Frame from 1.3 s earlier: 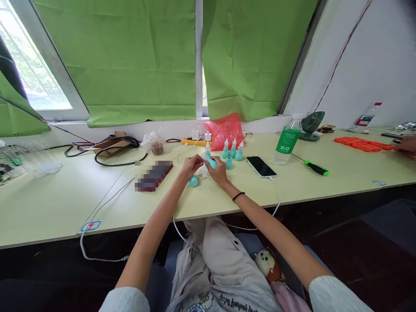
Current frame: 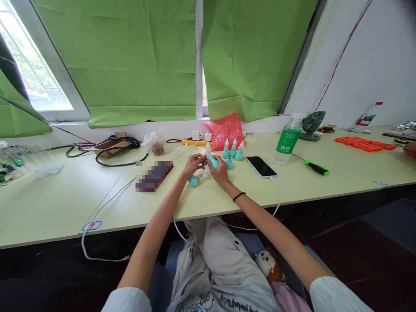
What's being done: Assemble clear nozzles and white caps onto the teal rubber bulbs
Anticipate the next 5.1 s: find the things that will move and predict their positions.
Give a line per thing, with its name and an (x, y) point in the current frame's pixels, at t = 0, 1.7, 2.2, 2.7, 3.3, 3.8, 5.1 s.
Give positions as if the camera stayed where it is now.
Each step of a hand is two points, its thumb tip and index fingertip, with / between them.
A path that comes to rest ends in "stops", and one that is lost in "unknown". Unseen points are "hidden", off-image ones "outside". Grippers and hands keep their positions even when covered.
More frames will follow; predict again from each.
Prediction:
teal rubber bulb: (214, 163) hidden (208, 167) (211, 168) (226, 155) (239, 159) (238, 163)
teal rubber bulb: (193, 181) (193, 181) (193, 181) (193, 181) (193, 181) (193, 181) (208, 168)
left hand: (205, 156)/(208, 160) (199, 158)/(200, 157) (202, 157)/(203, 157) (202, 157)/(202, 157) (195, 164)/(192, 162) (195, 168)/(194, 167) (194, 159)/(194, 158)

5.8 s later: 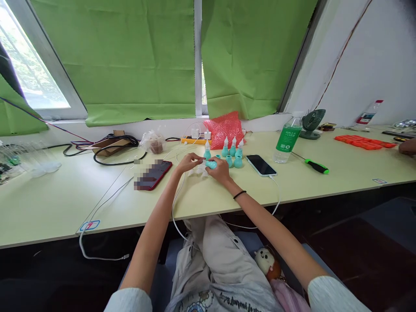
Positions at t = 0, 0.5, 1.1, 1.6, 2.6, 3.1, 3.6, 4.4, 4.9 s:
teal rubber bulb: (211, 165) (212, 166) (212, 167) (216, 161) (211, 165) (223, 155) (233, 147) (226, 154) hidden
left hand: (201, 161)/(205, 159) (204, 162)/(207, 163) (203, 165)/(205, 168) (199, 157)/(200, 158) (208, 159)/(207, 158) (203, 161)/(200, 161) (211, 171)/(210, 163) stops
right hand: (208, 167)/(207, 161) (209, 167)/(208, 162) (211, 168)/(208, 165) (213, 162)/(212, 159) (209, 164)/(210, 165) (225, 153)/(217, 152) (232, 146)/(235, 143) (224, 154)/(224, 152) (207, 149)/(211, 143)

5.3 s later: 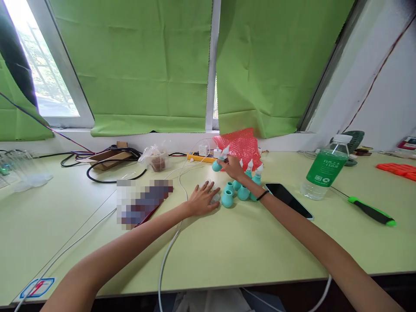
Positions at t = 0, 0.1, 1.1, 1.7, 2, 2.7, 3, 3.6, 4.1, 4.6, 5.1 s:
teal rubber bulb: (217, 166) (220, 162) (224, 223) (222, 213) (224, 208) (223, 212) (222, 213) (224, 204) (223, 208) (225, 203) (221, 220)
white pointed cap: (226, 150) (231, 146) (199, 204) hidden hidden hidden hidden hidden hidden hidden hidden
clear plastic nozzle: hidden hidden (211, 220) (212, 210) (211, 208) (211, 203) (210, 204) (211, 202) (211, 206) (213, 201) (207, 227)
left hand: (219, 203)/(220, 189) (219, 202)/(220, 188) (206, 196)/(201, 218) (208, 211)/(213, 201) (207, 210)/(213, 205) (206, 204)/(211, 205) (204, 208)/(208, 207) (204, 206)/(207, 207) (207, 208)/(211, 204) (203, 201)/(205, 202) (215, 225)/(209, 224)
right hand: (218, 161)/(222, 164) (222, 157)/(223, 161) (215, 230)/(219, 232) (214, 218)/(219, 213) (218, 215)/(221, 211) (215, 221)/(220, 211) (214, 222)/(220, 211) (219, 207)/(224, 209) (217, 214)/(221, 211) (220, 209)/(224, 205) (214, 231)/(216, 223)

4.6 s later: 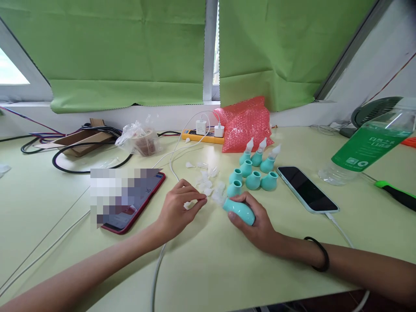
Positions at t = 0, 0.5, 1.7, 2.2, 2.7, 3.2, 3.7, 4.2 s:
teal rubber bulb: (240, 211) (235, 240) (253, 189) stops
teal rubber bulb: (257, 159) (257, 159) (257, 159) (257, 159) (257, 159) (256, 152) (250, 171) (212, 256)
white pointed cap: (263, 144) (263, 144) (263, 144) (263, 144) (270, 147) (279, 153) (295, 161) (248, 212)
clear plastic nozzle: (218, 200) (213, 243) hidden hidden hidden hidden hidden hidden
clear plastic nozzle: hidden hidden hidden hidden hidden hidden (270, 167) (230, 257)
left hand: (204, 201)/(207, 201) (225, 245)/(215, 236) (199, 211)/(214, 199) (219, 238)/(235, 224) (215, 231)/(219, 211) (215, 232)/(219, 216) (219, 241)/(215, 212) (229, 259)/(224, 254)
right hand: (229, 213)/(234, 206) (223, 249)/(224, 234) (253, 189)/(254, 182) (258, 189)/(253, 188) (262, 146)/(261, 130) (262, 143)/(257, 140) (274, 175)/(300, 160) (235, 202)/(239, 217)

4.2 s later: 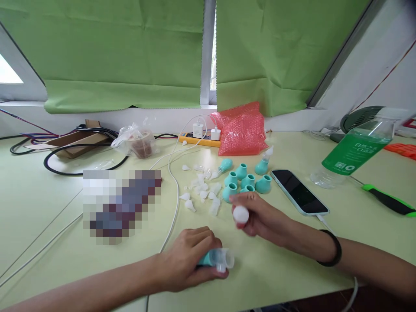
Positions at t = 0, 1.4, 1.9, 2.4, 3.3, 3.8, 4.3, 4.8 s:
clear plastic nozzle: (224, 259) (212, 220) (212, 218) (211, 218) (212, 219) (210, 217) (212, 221) (212, 217)
left hand: (223, 261)/(219, 256) (217, 228)/(217, 229) (215, 223)/(215, 225) (217, 225)/(215, 228) (217, 228)/(214, 229) (215, 225)/(213, 227) (217, 230)/(214, 233) (217, 225)/(213, 228)
right hand: (229, 204)/(233, 219) (223, 229)/(218, 224) (223, 225)/(218, 223) (223, 224)/(221, 225) (225, 225)/(221, 224) (223, 223)/(218, 222) (225, 225)/(222, 226) (225, 217)/(223, 219)

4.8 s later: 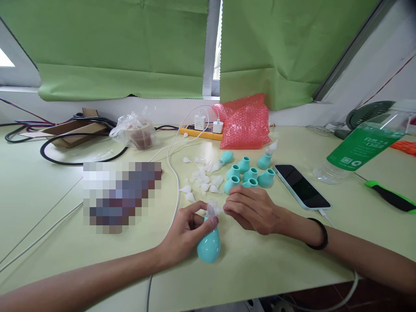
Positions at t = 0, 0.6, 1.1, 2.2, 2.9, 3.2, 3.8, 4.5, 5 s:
teal rubber bulb: (209, 245) (202, 224) (211, 245) (209, 201) (224, 144) (226, 157) (230, 156) stops
teal rubber bulb: (226, 158) (226, 158) (226, 158) (226, 156) (274, 133) (263, 175) (244, 230) (243, 220) (245, 222)
white pointed cap: hidden hidden hidden hidden (249, 130) (239, 152) (213, 178) hidden hidden
clear plastic nozzle: (214, 209) (207, 195) (230, 234) hidden hidden hidden hidden hidden hidden
clear plastic nozzle: hidden hidden hidden hidden (260, 133) (251, 153) (226, 214) (237, 191) (241, 191)
left hand: (220, 217)/(215, 220) (211, 207)/(206, 213) (228, 251)/(218, 248) (213, 200)/(213, 193) (225, 141)/(222, 139) (228, 153)/(229, 145) (225, 168)/(204, 188) (237, 199)/(237, 192) (238, 191)/(244, 197)
right hand: (228, 210)/(226, 211) (223, 197)/(223, 199) (220, 239)/(237, 244) (224, 160)/(216, 154) (265, 140)/(265, 137) (251, 167)/(249, 170) (225, 228)/(231, 226) (238, 200)/(233, 204) (239, 202)/(237, 203)

